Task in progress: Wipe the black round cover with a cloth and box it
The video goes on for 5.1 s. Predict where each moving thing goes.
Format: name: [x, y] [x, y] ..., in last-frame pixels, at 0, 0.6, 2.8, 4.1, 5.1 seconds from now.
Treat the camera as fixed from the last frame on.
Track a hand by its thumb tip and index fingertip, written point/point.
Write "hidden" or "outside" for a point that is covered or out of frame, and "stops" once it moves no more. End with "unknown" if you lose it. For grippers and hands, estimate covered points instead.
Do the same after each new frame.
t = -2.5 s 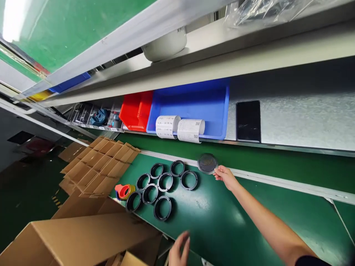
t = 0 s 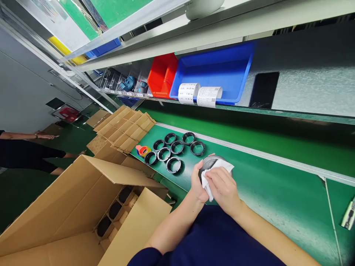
black round vent cover: [210, 166] [202, 157] hidden [222, 167] [222, 168]
white cloth: [216, 174] [216, 184] [224, 163] [222, 177] [312, 211]
left hand: [202, 161]/[212, 156] [187, 148]/[199, 141] unknown
right hand: [210, 181]/[206, 180] [221, 191]/[219, 191] [225, 165]/[223, 166] [214, 177]/[211, 179] [310, 202]/[314, 202]

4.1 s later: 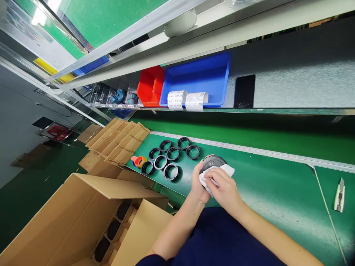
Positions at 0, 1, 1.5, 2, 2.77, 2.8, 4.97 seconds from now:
black round vent cover: [214, 167] [214, 168] [212, 173] [210, 176] [203, 184] [203, 185] [167, 206]
white cloth: [215, 177] [306, 197] [320, 203] stops
left hand: [201, 160]/[212, 162] [200, 152]/[216, 151] [201, 159]/[212, 157] [195, 159]/[210, 157] [195, 172]/[204, 176] [194, 172]/[203, 176] [177, 223]/[170, 191]
right hand: [207, 178]/[205, 180] [302, 189]/[306, 189] [220, 172]/[212, 164] [226, 166]/[212, 166] [205, 201]/[200, 177] [205, 203]/[199, 177] [159, 202]/[163, 195]

